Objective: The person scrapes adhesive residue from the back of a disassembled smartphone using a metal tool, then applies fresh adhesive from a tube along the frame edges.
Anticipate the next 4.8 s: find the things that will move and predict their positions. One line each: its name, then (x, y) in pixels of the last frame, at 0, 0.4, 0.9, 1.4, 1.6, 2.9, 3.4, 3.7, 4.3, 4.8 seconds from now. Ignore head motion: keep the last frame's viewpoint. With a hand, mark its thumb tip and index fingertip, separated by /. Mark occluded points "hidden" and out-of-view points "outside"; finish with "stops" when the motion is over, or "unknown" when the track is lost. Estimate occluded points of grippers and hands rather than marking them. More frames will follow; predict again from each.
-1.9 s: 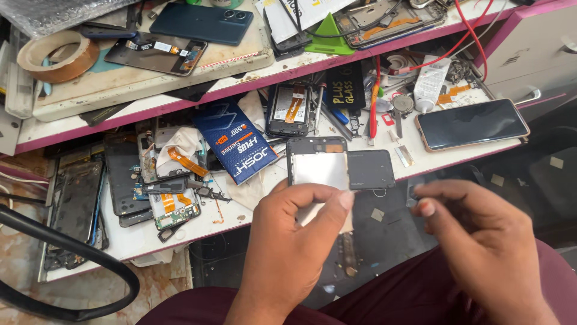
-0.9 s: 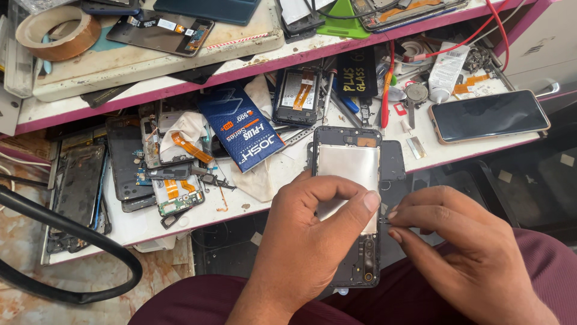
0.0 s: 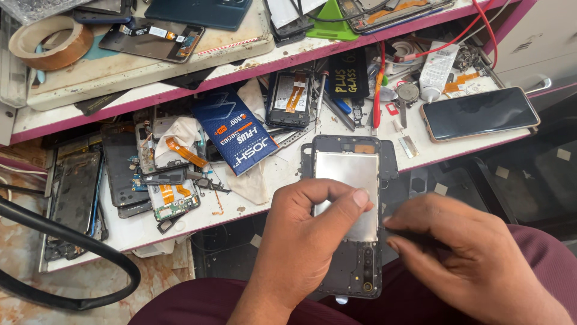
disassembled black smartphone with silver battery: (346, 215) (343, 217) (341, 215) (341, 218) (336, 210) (340, 215) (338, 212) (337, 213) (331, 206) (328, 203)
thin dark metal tool: (401, 234) (384, 230) (392, 232) (384, 236) (375, 241) (381, 233) (378, 226) (375, 226) stops
left hand: (360, 197)/(369, 206) (357, 198)/(366, 209) (355, 197)/(364, 206) (353, 199)/(364, 212) (349, 190)/(358, 201) (356, 197)/(362, 207) (357, 193)/(360, 204) (355, 195)/(357, 210) (349, 188)/(353, 201) (346, 186)/(350, 198)
right hand: (400, 252)/(399, 231) (401, 247)/(393, 230) (398, 246)/(395, 229) (397, 251)/(385, 235) (395, 255)/(386, 240) (395, 243)/(388, 233) (390, 240)/(385, 225) (392, 237)/(379, 224) (384, 238)/(379, 221) (382, 244)/(378, 226)

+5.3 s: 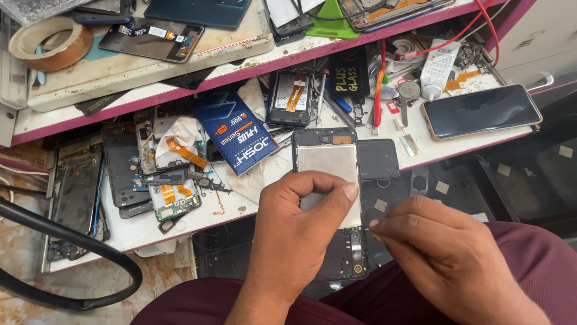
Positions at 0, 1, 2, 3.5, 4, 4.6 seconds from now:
disassembled black smartphone with silver battery: (329, 203) (333, 202) (312, 194) (313, 203) (314, 201) (324, 209)
thin dark metal tool: (371, 229) (396, 228) (389, 213) (376, 223) (400, 210) (389, 213)
left hand: (350, 189)/(353, 198) (348, 185)/(357, 191) (330, 197)/(305, 142) (342, 204)/(329, 147) (343, 195)/(326, 144) (332, 212)/(293, 153)
right hand: (385, 245)/(378, 231) (384, 238)/(388, 219) (393, 234)/(386, 207) (379, 241)/(377, 218) (404, 230)/(404, 209) (390, 233)/(394, 209)

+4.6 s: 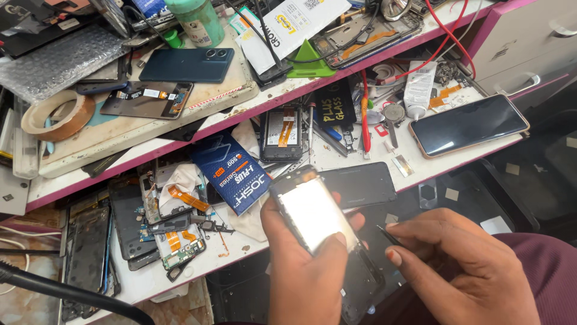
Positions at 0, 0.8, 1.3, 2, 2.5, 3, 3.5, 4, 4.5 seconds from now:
disassembled black smartphone with silver battery: (326, 239) (343, 236) (311, 229) (314, 236) (310, 237) (312, 233) (317, 242) (320, 246) (324, 249)
thin dark metal tool: (391, 237) (382, 245) (381, 247) (386, 246) (396, 259) (392, 263) (376, 271) stops
left hand: (335, 241)/(290, 186) (362, 241)/(365, 232) (332, 226)/(332, 218) (330, 227)/(328, 206) (324, 226)/(325, 205) (328, 228)/(329, 206) (330, 226)/(330, 209) (327, 229)/(331, 210) (332, 233)/(334, 210)
right hand: (395, 257)/(395, 233) (387, 262)/(386, 243) (392, 267)/(387, 249) (389, 263)/(384, 248) (383, 275)/(383, 264) (380, 276)/(376, 265) (382, 282)/(376, 266) (385, 281)/(383, 267) (384, 288)/(380, 269)

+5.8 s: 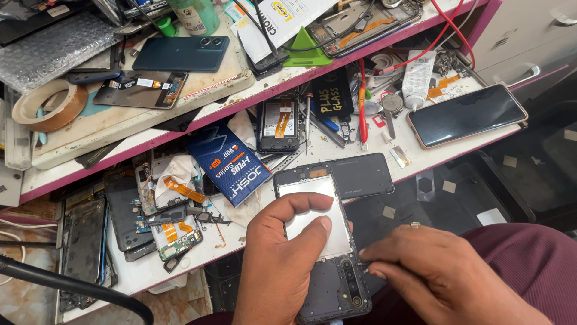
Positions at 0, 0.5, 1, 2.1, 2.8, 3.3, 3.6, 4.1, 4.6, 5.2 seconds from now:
thin dark metal tool: (368, 263) (383, 262) (370, 262) (368, 261) (373, 263) (388, 263) (376, 261) (385, 261) (365, 258) (383, 243)
right hand: (378, 279)/(373, 261) (373, 278)/(372, 260) (389, 273)/(370, 258) (384, 274)/(375, 264) (382, 279)/(377, 264) (379, 283)/(383, 256) (378, 277)/(377, 260) (379, 281)/(376, 257) (381, 267)/(374, 259) (388, 255)/(379, 242)

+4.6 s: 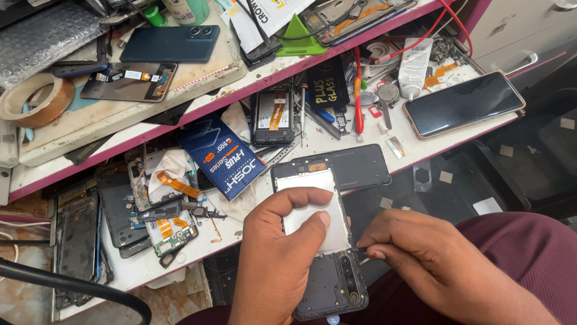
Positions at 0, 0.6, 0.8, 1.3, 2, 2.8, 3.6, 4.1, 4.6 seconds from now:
disassembled black smartphone with silver battery: (319, 235) (319, 234) (326, 231) (342, 225) (299, 225) (305, 228) stops
thin dark metal tool: (362, 250) (380, 234) (382, 231) (390, 232) (391, 204) (369, 244) (376, 238) (354, 233) (351, 239)
left hand: (327, 217)/(332, 202) (327, 220)/(333, 205) (344, 229)/(352, 212) (358, 230)/(358, 219) (346, 220)/(325, 209) (310, 203)/(326, 206) (324, 211)/(333, 207) (316, 211)/(327, 209) (314, 211)/(325, 210)
right hand: (378, 259)/(371, 250) (385, 247)/(376, 234) (384, 238)/(376, 227) (381, 237)/(371, 227) (400, 216)/(391, 190) (374, 260)/(373, 242) (372, 258)/(369, 232) (371, 251)/(362, 233) (365, 256)/(361, 238)

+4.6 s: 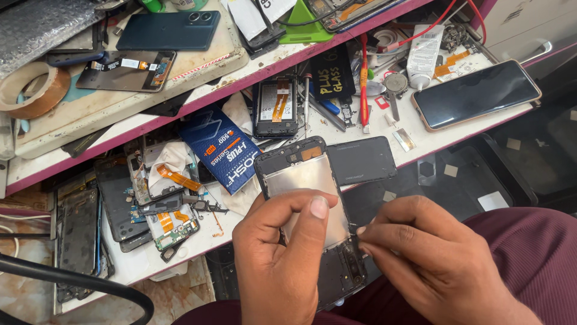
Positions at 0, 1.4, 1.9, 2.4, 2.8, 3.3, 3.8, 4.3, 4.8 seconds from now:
disassembled black smartphone with silver battery: (311, 223) (319, 225) (332, 242) (334, 245) (332, 242) (333, 248) (331, 247) stops
thin dark metal tool: (356, 235) (360, 238) (374, 249) (376, 249) (373, 253) (370, 258) (367, 258) (380, 256) (369, 260)
left hand: (318, 206)/(329, 204) (340, 215)/(347, 211) (341, 219)/(357, 216) (338, 219)/(356, 215) (342, 213)/(360, 210) (341, 220)/(359, 213) (340, 219)/(358, 213) (340, 223)/(357, 214) (334, 220)/(352, 214)
right hand: (371, 252)/(366, 234) (374, 256)/(373, 243) (383, 280)/(388, 271) (385, 286)/(385, 271) (382, 283)/(380, 267) (389, 274)/(383, 254) (383, 280)/(376, 260) (385, 274)/(383, 256) (388, 273)/(376, 258)

